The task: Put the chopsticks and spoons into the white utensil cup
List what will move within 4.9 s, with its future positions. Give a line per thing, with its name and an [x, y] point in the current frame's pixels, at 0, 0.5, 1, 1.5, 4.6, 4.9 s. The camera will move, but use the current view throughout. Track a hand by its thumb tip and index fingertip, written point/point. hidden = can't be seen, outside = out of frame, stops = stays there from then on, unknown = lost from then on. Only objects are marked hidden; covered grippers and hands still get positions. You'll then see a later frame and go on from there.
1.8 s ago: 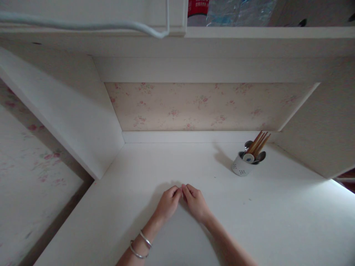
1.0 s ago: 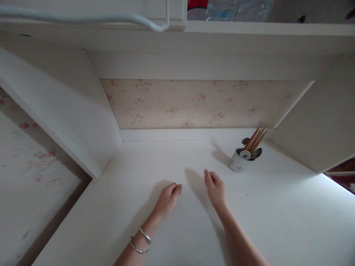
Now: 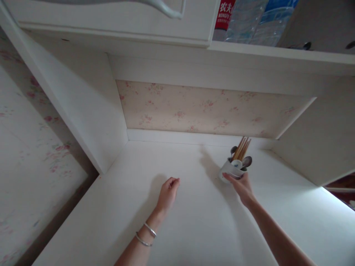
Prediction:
white perforated utensil cup: [232, 171] [189, 239] [192, 218] [186, 218] hidden hidden
white ceramic spoon: [237, 164] [183, 210] [177, 191] [168, 182] [155, 144] [155, 144]
left hand: [180, 179]/[178, 188] [159, 171]/[164, 166] [159, 172]/[167, 170] [161, 173]/[167, 173] [151, 144]/[147, 142] [173, 157]/[166, 156]
right hand: [225, 173]/[234, 169] [190, 252]/[183, 223] [193, 218]/[187, 212] [187, 212]/[183, 213] unknown

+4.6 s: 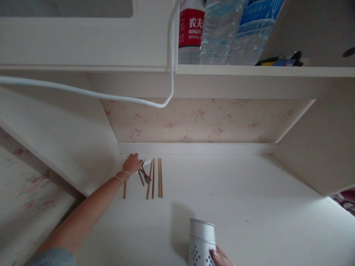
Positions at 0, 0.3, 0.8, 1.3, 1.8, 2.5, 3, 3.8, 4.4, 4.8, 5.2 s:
white perforated utensil cup: hidden hidden [203, 265] outside [203, 263] [169, 167] [163, 163] stops
tan wooden chopstick: hidden hidden hidden hidden [139, 190] [136, 189] [130, 191] stops
wooden chopstick: [125, 184] [125, 184] [125, 184] [125, 184] [121, 181] [117, 179] [119, 175] stops
left hand: [141, 160]/[138, 157] [164, 174]/[157, 172] [169, 176]/[166, 171] [152, 171]/[151, 166] [138, 168]/[134, 168] [141, 186]/[138, 178] [138, 182]/[135, 174] [180, 212]/[177, 226] stops

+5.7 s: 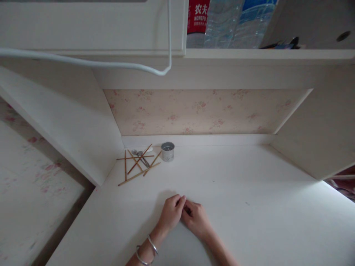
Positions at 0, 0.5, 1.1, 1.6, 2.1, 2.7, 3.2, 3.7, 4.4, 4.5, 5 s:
white perforated utensil cup: [168, 151] [168, 151] [168, 151] [168, 151] [168, 151] [168, 151] [168, 151] [169, 155] [183, 168] [189, 174] [192, 192]
light wooden chopstick: [136, 161] [136, 161] [136, 161] hidden hidden hidden hidden [129, 182] [135, 194] [135, 190] [143, 215]
reddish-brown wooden chopstick: [140, 159] [140, 159] [140, 159] [146, 151] [150, 162] [154, 177] [156, 196] [155, 182] [165, 198] [163, 197] [156, 202]
tan wooden chopstick: [140, 174] [140, 174] [140, 174] hidden hidden hidden hidden hidden hidden [160, 209] [148, 223]
brown wooden chopstick: [135, 157] [135, 157] [135, 157] [134, 157] [132, 168] [129, 184] [124, 205] [129, 187] [134, 201] [133, 197] [139, 195]
wooden chopstick: [125, 166] [125, 166] [125, 166] [128, 157] hidden hidden [121, 188] [121, 181] [128, 195] stops
wooden chopstick: [153, 163] [153, 163] [153, 163] [153, 163] [154, 175] [155, 192] [153, 216] [154, 196] [163, 217] stops
white ceramic spoon: [148, 150] [148, 150] [148, 150] [148, 150] [150, 160] [153, 174] [151, 190] [152, 179] [160, 183] stops
long thin metal spoon: hidden hidden hidden hidden hidden hidden hidden [137, 220] [143, 230] [143, 228] [143, 219]
wide-handled metal spoon: [144, 159] [144, 159] [144, 159] hidden hidden hidden hidden [148, 203] [156, 224] [154, 220] [154, 210]
left hand: [185, 196]/[183, 208] [185, 196]/[183, 208] [159, 176]/[152, 167] [153, 161]/[145, 151] unknown
right hand: [183, 209]/[181, 213] [183, 210]/[181, 213] [179, 205]/[180, 211] [180, 200]/[181, 206] [180, 199]/[181, 205] [180, 204]/[181, 211] [179, 206]/[179, 212] [171, 168]/[173, 156] [187, 173]/[187, 171] [192, 181]/[192, 179] [198, 206]/[196, 198]

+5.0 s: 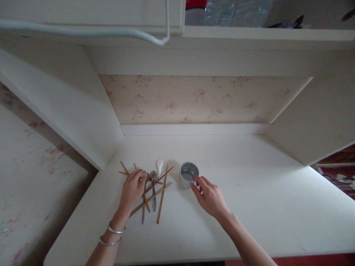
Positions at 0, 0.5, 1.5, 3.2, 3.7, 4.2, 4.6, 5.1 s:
light wooden chopstick: [144, 194] [142, 188] [179, 146] [187, 158] stops
reddish-brown wooden chopstick: [156, 183] [156, 183] [156, 183] [156, 183] [149, 187] [163, 185] [203, 144] [192, 157]
left hand: [146, 176]/[146, 173] [145, 185]/[141, 193] [183, 151]/[182, 149] [186, 195]/[188, 191] [185, 206]/[188, 201] [188, 206]/[191, 208] [190, 203]/[192, 206] [189, 201]/[191, 205]
right hand: [193, 185]/[192, 179] [204, 189]/[206, 182] [202, 191]/[201, 186] [167, 189]/[165, 189] [157, 186]/[155, 189] [166, 172]/[161, 171] [201, 147]/[201, 143] [193, 156]/[190, 157]

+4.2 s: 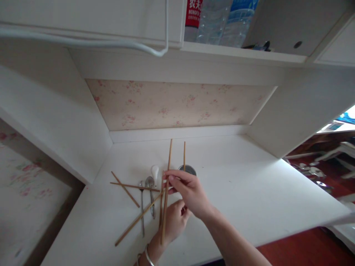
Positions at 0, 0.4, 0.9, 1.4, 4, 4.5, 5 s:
white perforated utensil cup: [187, 173] [187, 173] [187, 173] [187, 173] hidden [187, 181] [187, 182]
reddish-brown wooden chopstick: [167, 191] [199, 147] [188, 160] [186, 162] hidden hidden hidden
tan wooden chopstick: [140, 216] [140, 216] [140, 216] [140, 216] [188, 164] hidden hidden
left hand: [188, 209]/[191, 211] [190, 206]/[193, 209] [189, 205]/[191, 208] [189, 205]/[191, 209] [186, 168]/[183, 163] [195, 187]/[185, 171] unknown
right hand: [170, 177]/[163, 176] [199, 149]/[197, 146] [190, 159]/[186, 160] [188, 163]/[184, 163] unknown

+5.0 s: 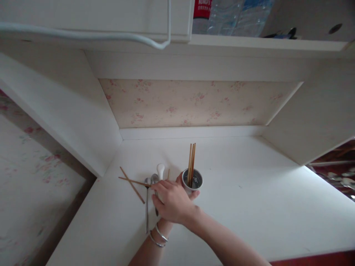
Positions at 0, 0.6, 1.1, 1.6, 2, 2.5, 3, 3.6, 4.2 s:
brown wooden chopstick: [140, 183] [141, 183] [138, 179] [208, 148] [202, 163] [195, 168] hidden hidden hidden
right hand: [156, 196]/[154, 193] [140, 188]/[139, 186] [143, 184]/[142, 183] [204, 158]/[205, 148] [202, 166]/[198, 166] [199, 170]/[192, 172] [196, 199]/[197, 174] [194, 198]/[195, 176] [195, 199]/[195, 177]

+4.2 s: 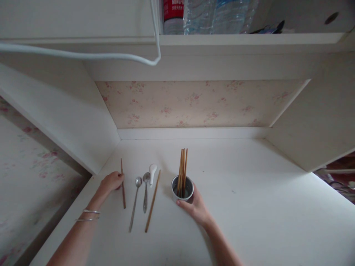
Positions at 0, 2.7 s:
right hand: [178, 202]/[183, 179] [132, 199]/[137, 185]

